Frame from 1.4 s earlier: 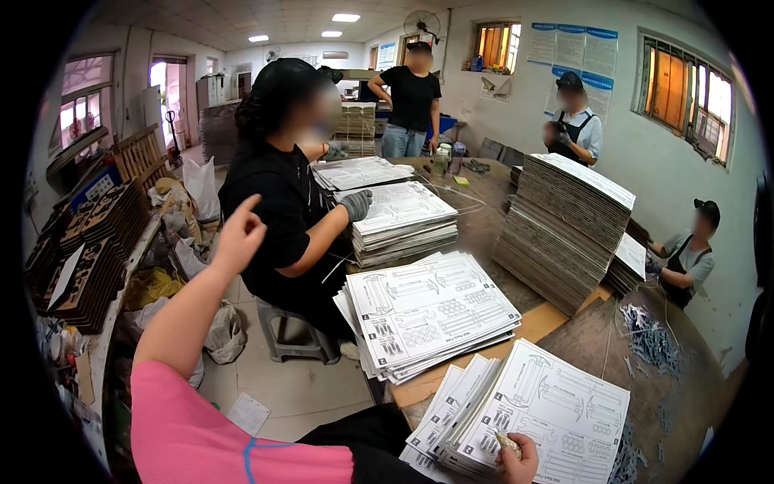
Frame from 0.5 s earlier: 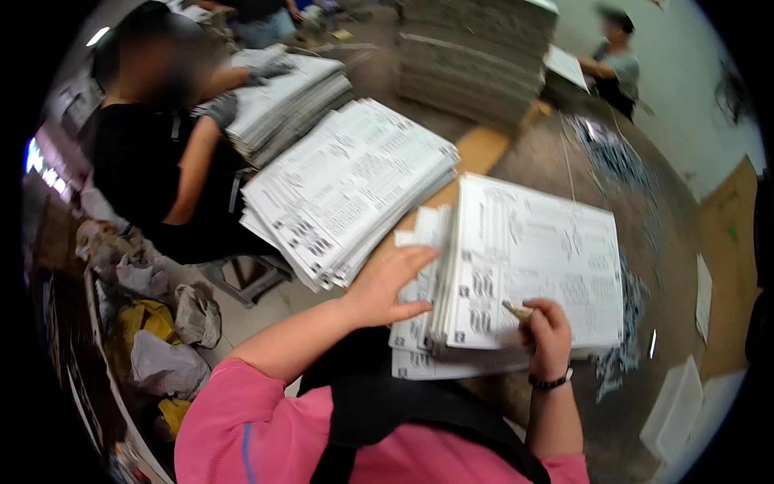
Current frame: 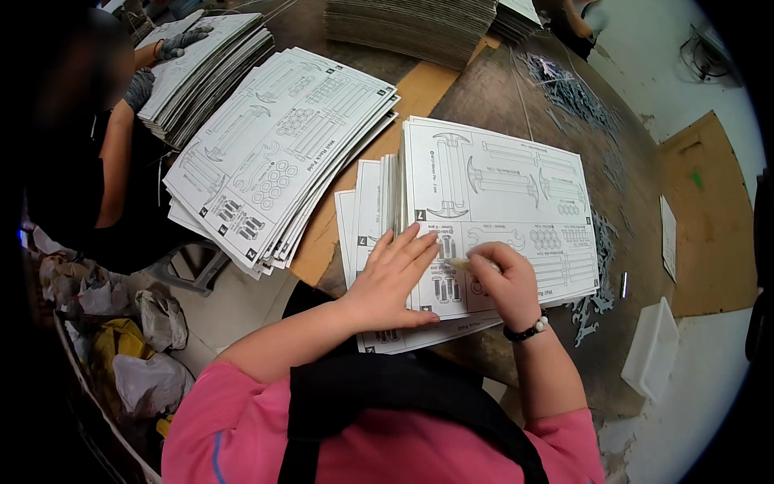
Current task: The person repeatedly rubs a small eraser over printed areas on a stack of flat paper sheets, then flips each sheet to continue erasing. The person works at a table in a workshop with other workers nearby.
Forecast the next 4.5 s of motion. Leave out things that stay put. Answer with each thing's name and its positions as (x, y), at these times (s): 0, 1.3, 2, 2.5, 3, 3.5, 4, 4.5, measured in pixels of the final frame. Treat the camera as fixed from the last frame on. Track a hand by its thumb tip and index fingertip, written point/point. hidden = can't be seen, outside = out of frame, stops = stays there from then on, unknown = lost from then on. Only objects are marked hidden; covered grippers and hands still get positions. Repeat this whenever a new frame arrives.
small yellowish pen-shaped eraser tool: (464, 264) hidden hidden (458, 280) (461, 304) (468, 302) (460, 339) (451, 374)
white sheet printed with hardware diagrams: (504, 220) (504, 220) (504, 220) (504, 220) (504, 220) (504, 220) (504, 220) (518, 212)
left hand: (432, 319)/(433, 246) (431, 317)/(432, 247) (429, 316)/(432, 246) (431, 317)/(435, 246) (428, 325)/(441, 260) (427, 324)/(438, 260) (428, 321)/(439, 258) (416, 281)/(452, 259)
right hand: (473, 261)/(471, 258) (452, 279)/(461, 275) (436, 301)/(447, 303) (467, 277)/(472, 276) (474, 296)/(470, 292) (480, 298)/(479, 292) (455, 321)/(459, 324) (464, 377)/(459, 368)

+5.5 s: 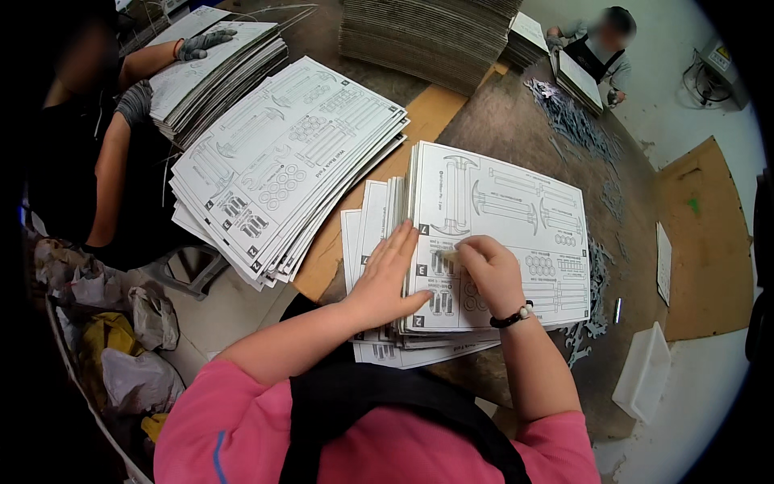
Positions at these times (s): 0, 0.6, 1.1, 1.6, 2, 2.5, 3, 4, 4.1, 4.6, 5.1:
small yellowish pen-shaped eraser tool: (451, 257) (460, 252) (458, 264) (455, 275) (465, 272) (454, 282) (443, 293) (457, 305) (455, 310) (459, 312) (462, 313)
right hand: (465, 248)/(460, 247) (474, 244)/(470, 244) (450, 265)/(460, 270) (465, 266)/(464, 267) (479, 267)/(476, 265) (456, 280)/(463, 283) (453, 284)/(453, 278) (471, 300)/(470, 297) (468, 304)/(465, 302) (442, 331)/(451, 330) (477, 307)/(474, 305)

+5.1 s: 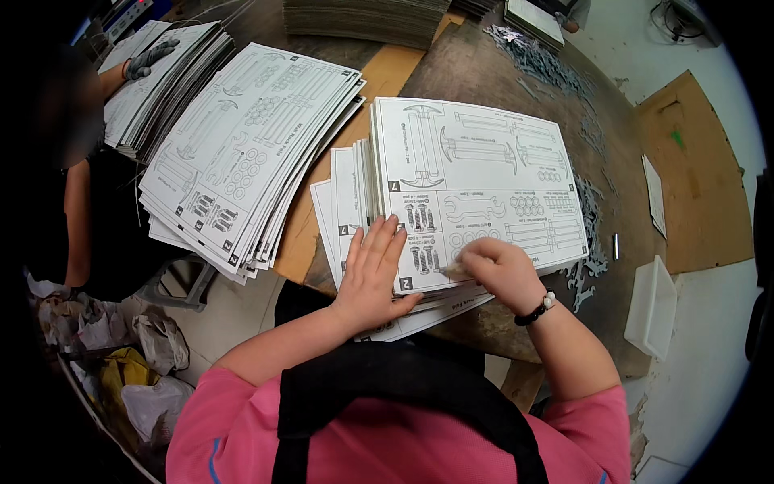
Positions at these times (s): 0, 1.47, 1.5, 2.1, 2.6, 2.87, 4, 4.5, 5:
small yellowish pen-shaped eraser tool: (452, 269) (426, 357) (426, 358) (426, 353) (442, 336) (446, 236) (441, 210) (434, 232) (435, 228)
white sheet printed with hardware diagrams: (480, 192) (488, 185) (488, 185) (435, 73) (251, 138) stops
left hand: (414, 294)/(400, 231) (424, 287)/(449, 264) (424, 288)/(450, 266) (281, 215)/(306, 163) (311, 225)/(305, 186) (407, 257)/(378, 194) stops
right hand: (466, 259)/(463, 258) (438, 356)/(430, 348) (438, 356)/(430, 348) (436, 351)/(428, 344) (456, 333)/(448, 324) (461, 236)/(455, 230) (453, 195)/(448, 199) (446, 220)/(443, 220) (448, 219)/(446, 216)

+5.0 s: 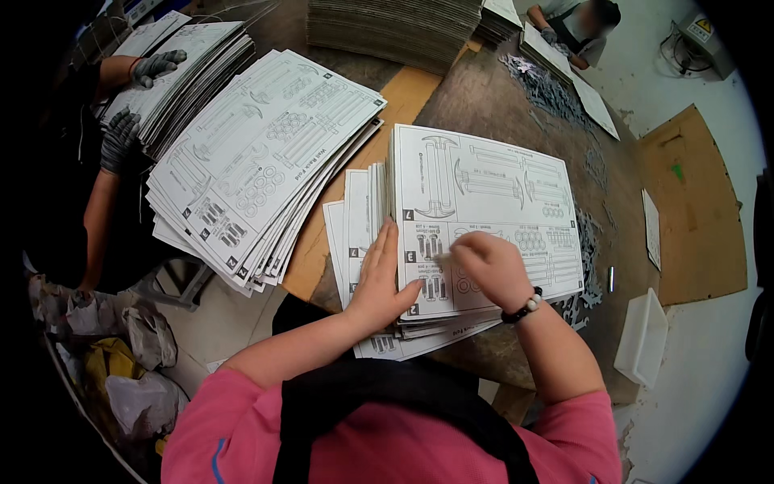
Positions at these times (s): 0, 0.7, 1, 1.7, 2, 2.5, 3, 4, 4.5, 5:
small yellowish pen-shaped eraser tool: (444, 258) (453, 257) (438, 278) (452, 281) (454, 289) (457, 301) (456, 303) (455, 337) (454, 355) (441, 366)
white sheet printed with hardware diagrams: (490, 223) (490, 223) (490, 223) (490, 223) (490, 223) (490, 223) (490, 223) (490, 223) (493, 227) (337, 126)
left hand: (416, 282)/(389, 224) (418, 287)/(390, 226) (418, 325)/(405, 256) (418, 322)/(407, 262) (420, 321)/(410, 262) (428, 319)/(417, 261) (428, 317)/(419, 260) (421, 318)/(432, 278) (414, 325)/(443, 294) (267, 241)/(282, 215)
right hand: (458, 250)/(455, 246) (465, 248)/(462, 243) (454, 270)/(449, 268) (466, 272)/(463, 270) (448, 277)/(450, 272) (471, 289)/(465, 295) (465, 299)/(465, 295) (437, 327)/(445, 327) (470, 359)/(466, 353) (458, 368)/(449, 359)

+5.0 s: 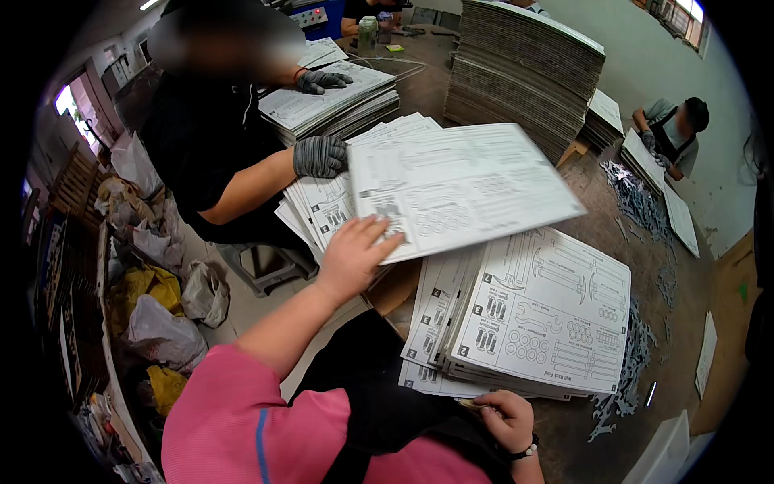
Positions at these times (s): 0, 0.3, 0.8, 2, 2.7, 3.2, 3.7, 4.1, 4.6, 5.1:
small yellowish pen-shaped eraser tool: (469, 404) (469, 401) (469, 394) hidden (514, 310) (501, 325) (508, 326) (514, 326) (509, 322) (486, 333)
white sheet printed with hardware diagrams: (457, 189) (437, 194) (390, 181) (394, 190) stops
left hand: (378, 251)/(397, 237) (369, 260)/(383, 243) (347, 278)/(347, 242) (474, 344)/(479, 291) (472, 345)/(479, 292) (472, 340)/(479, 286) (475, 342)/(477, 289) (472, 339)/(478, 286) (474, 341)/(477, 288) (470, 368)/(478, 308)
right hand: (483, 411)/(478, 401) (480, 405)/(477, 395) (482, 399)/(479, 390) (492, 313)/(498, 317) (525, 304)/(524, 304) (517, 322)/(511, 322) (495, 327)/(502, 329) (529, 323)/(523, 324) (519, 319)/(517, 319) (496, 330)/(497, 336)

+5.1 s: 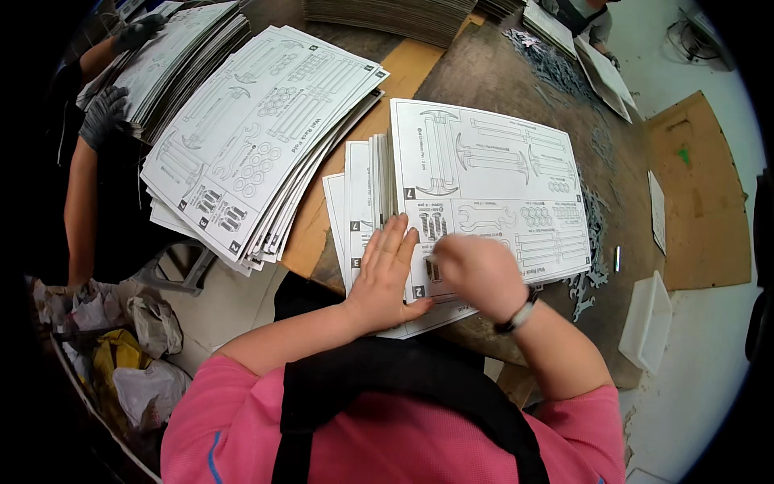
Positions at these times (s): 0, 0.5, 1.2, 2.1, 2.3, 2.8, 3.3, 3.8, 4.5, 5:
small yellowish pen-shaped eraser tool: (433, 259) (458, 258) (455, 280) (464, 279) (453, 306) (429, 358) (432, 360) (461, 322) (438, 210) (445, 211)
white sheet printed with hardware diagrams: (495, 200) (495, 200) (495, 200) (495, 200) (495, 200) (505, 203) (408, 60) (255, 132) stops
left hand: (429, 299)/(412, 230) (428, 298)/(412, 230) (427, 297)/(410, 230) (426, 298)/(409, 231) (422, 294)/(408, 230) (437, 295)/(466, 279) (297, 209)/(322, 167) (346, 264)/(346, 236) outside (381, 404)/(376, 365)
right hand: (445, 253)/(447, 257) (475, 247)/(467, 250) (469, 270)/(461, 269) (469, 270)/(467, 267) (448, 296)/(455, 300) (440, 355)/(432, 348) (444, 355)/(436, 349) (475, 320)/(468, 311) (456, 202)/(448, 202) (458, 201)/(451, 204)

